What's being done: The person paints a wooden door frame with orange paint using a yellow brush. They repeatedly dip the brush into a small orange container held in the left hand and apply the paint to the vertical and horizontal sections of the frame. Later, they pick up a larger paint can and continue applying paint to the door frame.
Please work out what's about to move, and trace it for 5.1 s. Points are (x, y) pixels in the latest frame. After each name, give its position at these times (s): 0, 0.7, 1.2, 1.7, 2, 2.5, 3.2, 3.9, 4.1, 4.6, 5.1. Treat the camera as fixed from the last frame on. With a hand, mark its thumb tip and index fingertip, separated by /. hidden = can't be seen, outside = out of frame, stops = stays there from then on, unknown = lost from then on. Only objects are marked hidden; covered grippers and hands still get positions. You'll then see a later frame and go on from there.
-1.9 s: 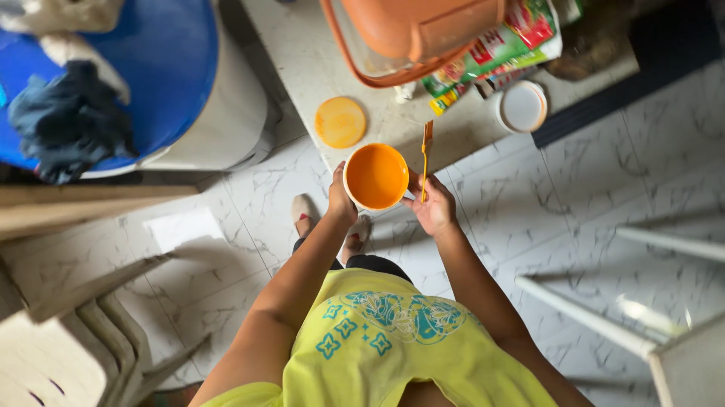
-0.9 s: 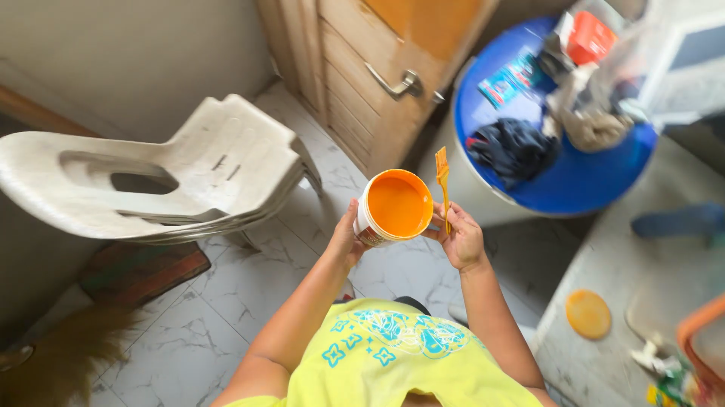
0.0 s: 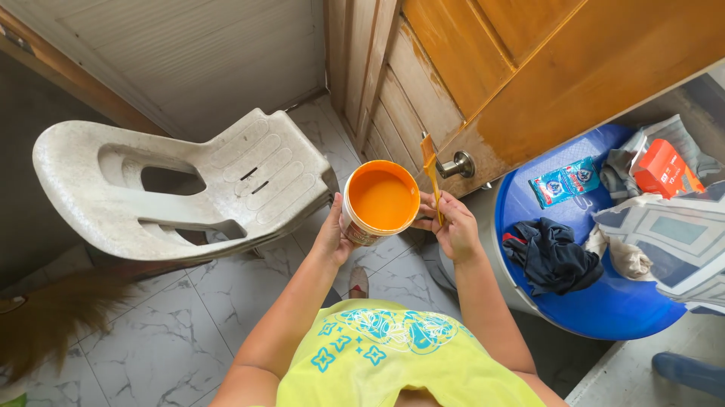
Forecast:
white tub of orange paint: (379, 201) (336, 117) (326, 86) (335, 72) (341, 67) (341, 56) (345, 40) (336, 36) (338, 19) (347, 21) (364, 30)
yellow paintbrush: (433, 175) (382, 85) (373, 56) (379, 42) (385, 38) (388, 31) (395, 26) (385, 46) (382, 39) (360, 44) (355, 24)
left hand: (335, 196)/(358, 202) (287, 104)/(318, 118) (277, 65)/(308, 83) (287, 48)/(315, 71) (296, 43)/(321, 68) (299, 30)/(325, 53) (307, 8)/(333, 34) (342, 4)/(359, 35) outside/(364, 25) outside/(368, 11) outside/(377, 14)
right hand: (442, 197)/(430, 200) (390, 110)/(378, 112) (378, 82)/(365, 83) (381, 70)/(370, 71) (387, 66)/(376, 65) (390, 59)/(376, 53) (394, 56)/(383, 47) (378, 79)/(371, 68) (374, 69)/(368, 58) (353, 71)/(359, 71) (344, 47)/(356, 41)

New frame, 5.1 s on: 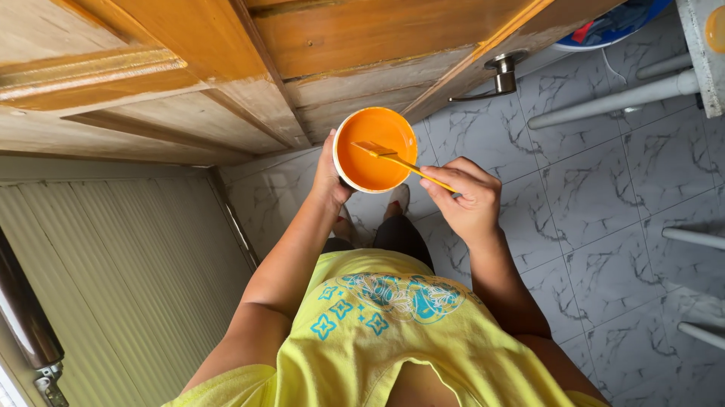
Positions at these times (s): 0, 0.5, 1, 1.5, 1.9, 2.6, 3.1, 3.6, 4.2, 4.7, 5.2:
white tub of orange paint: (375, 150) (365, 155) (366, 152) (364, 151) (367, 149) (366, 143) (376, 115) (373, 102) (372, 99) (367, 96) outside
yellow paintbrush: (402, 164) (386, 165) (384, 162) (383, 164) (385, 163) (387, 160) (435, 121) (439, 94) (433, 69) (440, 53) outside
left hand: (330, 129)/(360, 133) (322, 136)/(349, 140) (324, 131)/(352, 135) (324, 130)/(356, 136) (327, 126)/(358, 132) (326, 120)/(358, 126) (335, 91)/(366, 95) (332, 83)/(365, 80) (320, 94)/(359, 95) (322, 108)/(348, 86) (212, 26)/outside
right hand: (423, 180)/(425, 165) (401, 190)/(396, 179) (396, 188)/(393, 178) (394, 190)/(391, 178) (396, 187)/(393, 176) (401, 189)/(402, 177) (474, 130)/(469, 121) (485, 92)/(477, 87) (486, 47)/(471, 47) (485, 53)/(475, 40) outside

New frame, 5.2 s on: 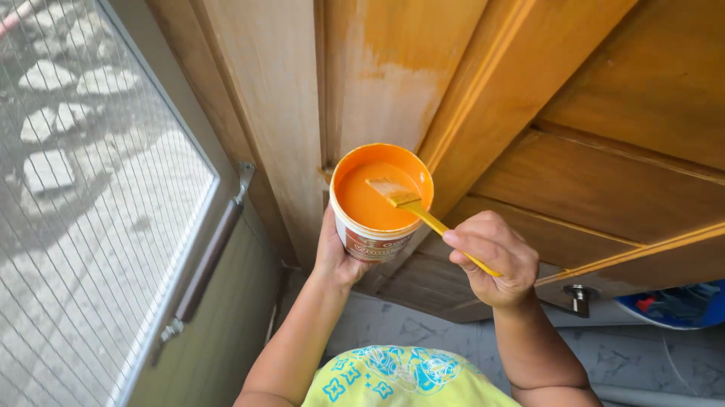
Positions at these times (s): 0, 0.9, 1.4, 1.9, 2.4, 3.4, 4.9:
white tub of orange paint: (381, 201) (361, 161) (348, 182) (329, 186) (326, 186) (322, 193) (324, 193)
yellow paintbrush: (424, 215) (377, 165) (390, 109) (403, 100) (414, 107) (424, 96) (370, 49)
left hand: (335, 197)/(372, 190) (315, 146)/(359, 156) (301, 169)/(339, 171) (288, 176)/(320, 176) (288, 177)/(319, 177) (287, 184)/(318, 184) (286, 188)/(316, 185)
right hand: (447, 256)/(452, 236) (389, 208)/(394, 190) (387, 152)/(383, 136) (395, 152)/(394, 135) (400, 159)/(402, 145) (410, 146)/(408, 131) (367, 105)/(362, 84)

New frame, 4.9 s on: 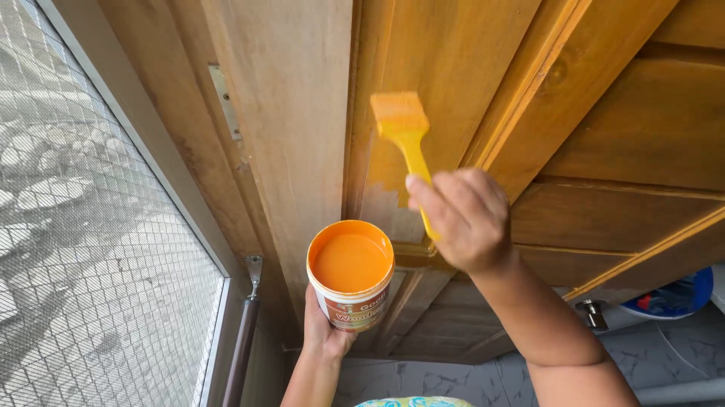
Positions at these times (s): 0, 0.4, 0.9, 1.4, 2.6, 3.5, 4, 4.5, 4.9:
white tub of orange paint: (351, 274) (351, 257) (356, 230) (384, 179) (365, 152) (358, 147) (358, 149) (352, 148) (351, 148)
yellow paintbrush: (411, 153) (407, 172) outside (553, 18) outside hidden outside outside outside
left hand: (314, 277)/(341, 266) (312, 258)/(336, 247) (309, 230)/(345, 218) (320, 188)/(367, 177) (303, 162)/(358, 145) (298, 153)/(352, 141) (301, 156)/(348, 142) (296, 155)/(345, 142) (294, 157)/(342, 141)
right hand: (412, 198)/(413, 185) (429, 207)/(415, 192) (433, 58)/(426, 34) outside outside unknown

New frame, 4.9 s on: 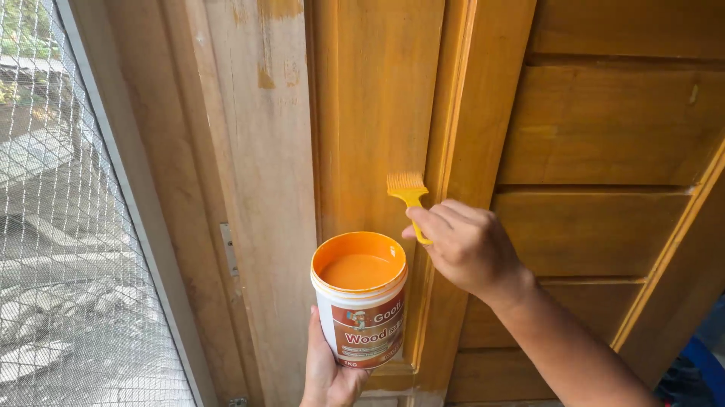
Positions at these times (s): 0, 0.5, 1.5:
white tub of orange paint: (359, 298) (353, 302) (365, 352)
yellow paintbrush: (412, 202) (372, 217) (377, 268)
left hand: (314, 308)/(352, 293) (309, 313)/(344, 298) (314, 366)/(351, 346)
right hand: (427, 227)/(412, 211) (373, 245)/(372, 230) (381, 296)/(378, 278)

